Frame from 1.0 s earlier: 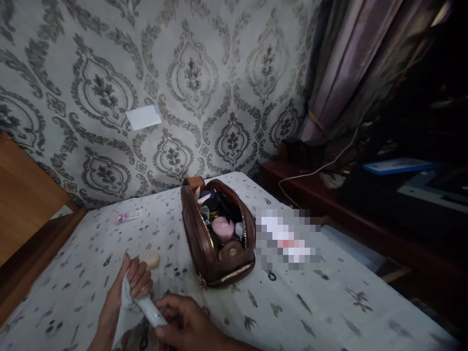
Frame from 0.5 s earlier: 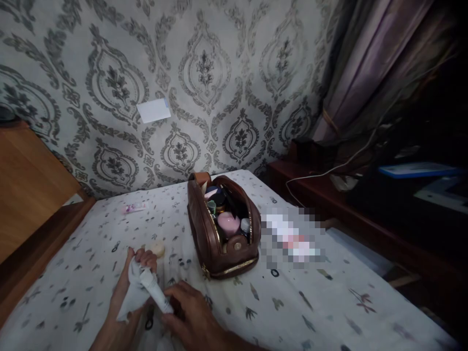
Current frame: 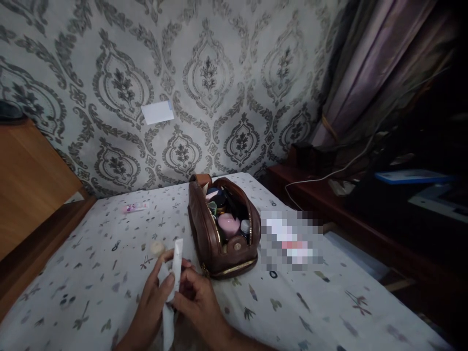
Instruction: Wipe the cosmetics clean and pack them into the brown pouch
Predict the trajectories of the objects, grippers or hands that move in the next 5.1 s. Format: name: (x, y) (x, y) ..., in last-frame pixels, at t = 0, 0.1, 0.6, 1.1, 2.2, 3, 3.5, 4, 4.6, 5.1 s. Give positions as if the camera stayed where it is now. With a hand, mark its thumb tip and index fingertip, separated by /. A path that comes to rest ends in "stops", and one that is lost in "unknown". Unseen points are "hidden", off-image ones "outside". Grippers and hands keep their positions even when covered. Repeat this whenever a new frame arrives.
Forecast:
slim white cosmetic tube: (176, 267) (176, 270) (165, 269) (222, 182) (215, 189) stops
white wet wipe: (167, 319) (163, 319) (154, 313) (166, 286) (172, 289) (172, 288) (170, 285) (132, 245) (132, 239) (132, 235)
left hand: (176, 268)/(176, 255) (176, 267)/(175, 255) (155, 255)/(162, 267) (172, 256)/(175, 272) (179, 258)/(182, 276) (179, 257)/(182, 276) (174, 255)/(179, 273) (137, 220)/(140, 229) (130, 209)/(133, 202) (137, 220)/(135, 214)
right hand: (163, 296)/(178, 297) (162, 298)/(178, 301) (165, 306)/(169, 299) (235, 194)/(232, 191) (224, 186)/(224, 192) unknown

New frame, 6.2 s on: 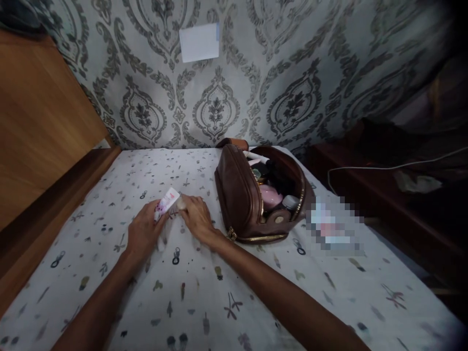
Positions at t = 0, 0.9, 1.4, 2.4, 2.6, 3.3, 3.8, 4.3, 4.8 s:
white wet wipe: (160, 237) (175, 254) (181, 267) (266, 267) (275, 258) (268, 268) (269, 261) (271, 262) (261, 266)
small round beige cosmetic jar: (181, 204) (189, 243) (192, 243) (328, 211) (329, 198) (278, 212) (275, 210) (268, 215) (268, 214)
left hand: (165, 212)/(161, 202) (192, 213)/(201, 220) (190, 231)/(196, 239) (277, 270)/(284, 220) (285, 260)/(279, 209) (274, 268)/(280, 235) (277, 265)/(282, 231) (278, 266)/(285, 231) (267, 267)/(274, 242)
right hand: (181, 210)/(178, 200) (194, 239)/(186, 238) (189, 258)/(187, 248) (325, 221)/(329, 187) (320, 207)/(336, 186) (279, 213)/(279, 216) (279, 212)/(278, 216) (283, 221)/(280, 230) (287, 206)/(276, 211)

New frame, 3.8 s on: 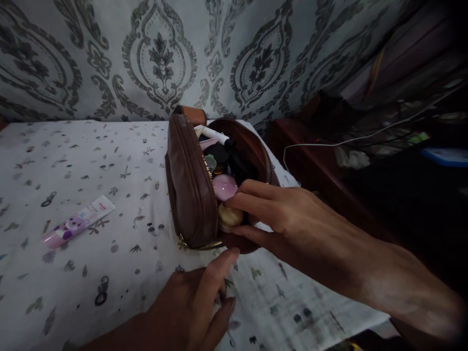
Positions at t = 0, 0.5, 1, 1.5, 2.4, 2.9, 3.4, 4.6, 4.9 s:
white wet wipe: (217, 303) (219, 308) (204, 323) (21, 233) (102, 300) (68, 321) (60, 281) (58, 245) (103, 258)
pink and white cream tube: (79, 222) (79, 222) (79, 222) (79, 222) (129, 244) (120, 274) (118, 255) (111, 274) (134, 268)
left hand: (228, 301)/(238, 248) (230, 306)/(241, 251) (213, 321)/(227, 270) outside/(2, 182) (109, 267)/(111, 235) (88, 268)/(106, 245) (60, 232)/(80, 233) (56, 234)/(90, 227) (112, 247)/(108, 220)
right hand: (235, 219)/(234, 224) (240, 227)/(236, 241) (246, 214)/(231, 220) (210, 343)/(186, 338) (109, 285)/(97, 253) (113, 275)/(103, 297) (93, 325)/(109, 285) outside/(77, 331) (90, 330)/(103, 282)

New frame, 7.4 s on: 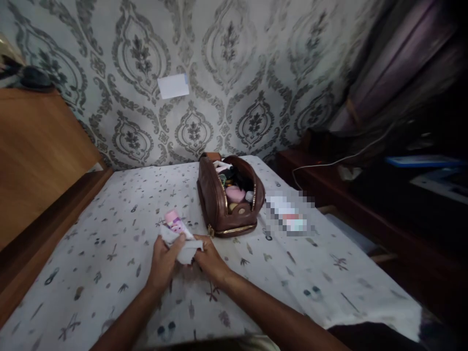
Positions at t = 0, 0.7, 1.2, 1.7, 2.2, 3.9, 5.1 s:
white wet wipe: (183, 248) (189, 254) (189, 254) (188, 256) (189, 256) (152, 210) (148, 208)
pink and white cream tube: (178, 225) (252, 173) (236, 185) (235, 187) (236, 189) (238, 192) (238, 192)
left hand: (186, 234)/(183, 239) (196, 239)/(192, 237) (197, 236)/(190, 236) (194, 238)/(189, 238) (194, 237)/(190, 237) (158, 208)/(147, 201) unknown
right hand: (181, 248)/(180, 254) (260, 157)/(263, 170) (235, 169)/(232, 177) (239, 173)/(230, 171) (243, 174)/(237, 173) (250, 232)/(246, 239) unknown

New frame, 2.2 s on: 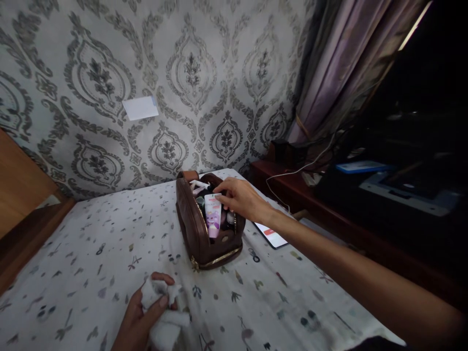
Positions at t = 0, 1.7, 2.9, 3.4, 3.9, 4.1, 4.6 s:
white wet wipe: (165, 314) (121, 250) (116, 247) stops
left hand: (170, 288)/(167, 283) (127, 246)/(114, 238) unknown
right hand: (218, 197)/(212, 196) (233, 262)/(231, 269) unknown

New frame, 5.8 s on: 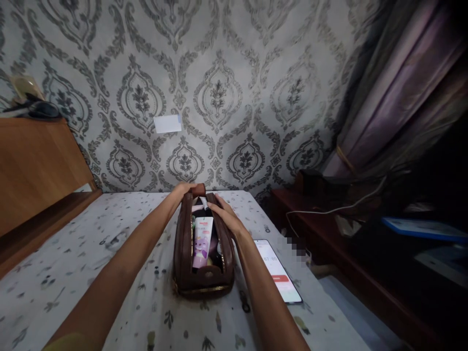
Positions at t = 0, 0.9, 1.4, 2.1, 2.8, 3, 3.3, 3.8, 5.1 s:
right hand: (207, 201)/(212, 191) (207, 201)/(211, 191) (208, 201)/(213, 189) (210, 202)/(207, 188) (209, 202)/(208, 195) (210, 202)/(208, 196) (209, 201)/(207, 196) (209, 199)/(205, 194) (218, 272)/(213, 273)

